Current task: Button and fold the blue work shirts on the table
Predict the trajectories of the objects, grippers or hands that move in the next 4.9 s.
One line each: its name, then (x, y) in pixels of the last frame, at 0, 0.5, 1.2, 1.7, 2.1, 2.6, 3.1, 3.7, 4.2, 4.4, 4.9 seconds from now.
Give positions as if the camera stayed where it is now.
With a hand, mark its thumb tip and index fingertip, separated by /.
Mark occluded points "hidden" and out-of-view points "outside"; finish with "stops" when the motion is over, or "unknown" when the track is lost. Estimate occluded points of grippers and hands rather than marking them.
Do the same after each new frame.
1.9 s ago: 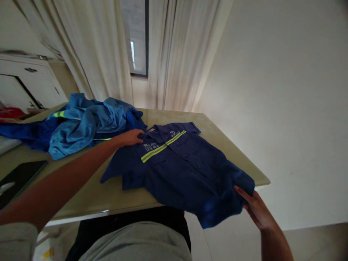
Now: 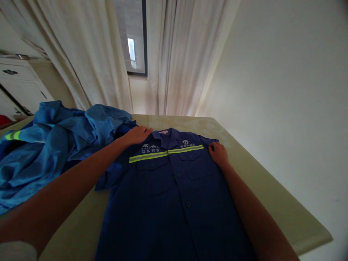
navy work shirt with yellow stripe: (174, 192) (176, 191) (174, 191) (175, 189) (175, 191) (169, 186) (163, 179) (160, 187) (158, 210) (156, 203) (159, 216)
left hand: (152, 134)/(148, 137) (154, 131)/(153, 125) (118, 131)/(122, 125) (125, 146)/(124, 140) (119, 150)/(115, 150) (117, 128)/(113, 129) (130, 135)/(130, 131) (135, 166)/(137, 156) (138, 256)/(147, 217) (157, 200)/(156, 193) (163, 188)/(164, 175)
right hand: (210, 147)/(210, 147) (209, 147)/(208, 146) (209, 147)/(209, 146) (210, 146)/(211, 144) (210, 146)/(213, 144) (204, 141)/(206, 140) (204, 140)/(207, 138) (198, 142)/(197, 137) outside/(177, 239) (170, 198)/(171, 190) (167, 180)/(168, 178)

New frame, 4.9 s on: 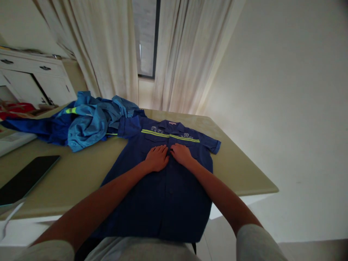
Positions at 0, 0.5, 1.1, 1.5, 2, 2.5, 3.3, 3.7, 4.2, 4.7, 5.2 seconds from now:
navy work shirt with yellow stripe: (165, 173) (164, 172) (164, 172) (164, 172) (164, 171) (164, 171) (164, 165) (161, 156) stops
left hand: (168, 154)/(169, 149) (168, 145)/(166, 147) (168, 146)/(170, 143) (169, 144)/(170, 141) (168, 146)/(170, 143) (169, 145)/(170, 143) (169, 145)/(170, 138) (164, 139)/(164, 134) (164, 139)/(164, 139) stops
right hand: (171, 151)/(171, 150) (171, 151)/(171, 151) (172, 148)/(171, 149) (172, 146)/(171, 148) (171, 149)/(170, 149) (171, 147)/(171, 149) (174, 141)/(175, 137) (193, 154)/(193, 151) (195, 163)/(198, 169) (200, 167)/(198, 156) (184, 166)/(184, 156)

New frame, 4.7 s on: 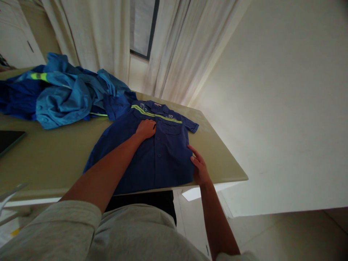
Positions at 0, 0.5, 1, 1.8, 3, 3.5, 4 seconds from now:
left hand: (156, 126)/(156, 127) (156, 126)/(156, 127) (156, 126)/(155, 127) (157, 130)/(158, 131) (159, 137)/(160, 138) (158, 149)/(161, 147) (164, 145)/(156, 147)
right hand: (191, 156)/(189, 146) (176, 154)/(176, 145) (197, 162)/(202, 151) (157, 140)/(158, 139) (160, 134)/(164, 137) (158, 158)/(160, 157) (159, 161)/(157, 159)

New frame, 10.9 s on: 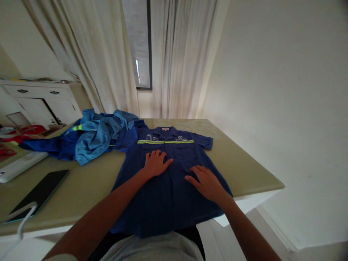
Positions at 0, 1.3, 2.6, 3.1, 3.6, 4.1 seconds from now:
navy work shirt with yellow stripe: (169, 174) (169, 177) (171, 163) stops
left hand: (172, 163)/(167, 155) (127, 141)/(127, 133) (154, 128)/(155, 129) stops
right hand: (185, 177)/(187, 172) (177, 139)/(179, 136) (183, 130)/(184, 130) (185, 131)/(185, 131) (189, 131)/(190, 130) (188, 130)/(188, 131)

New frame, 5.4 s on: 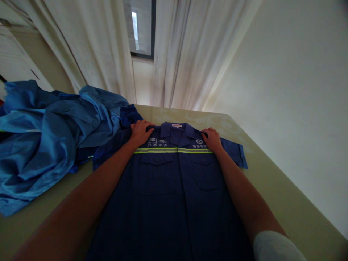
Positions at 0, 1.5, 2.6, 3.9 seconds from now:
navy work shirt with yellow stripe: (175, 188) (177, 194) (178, 196) (177, 203)
left hand: (153, 128)/(154, 127) (139, 140)/(146, 141) (130, 141)/(123, 134) (157, 130)/(159, 126)
right hand: (203, 134)/(201, 132) (214, 142)/(217, 142) (167, 153)/(167, 138) (168, 152)/(167, 138)

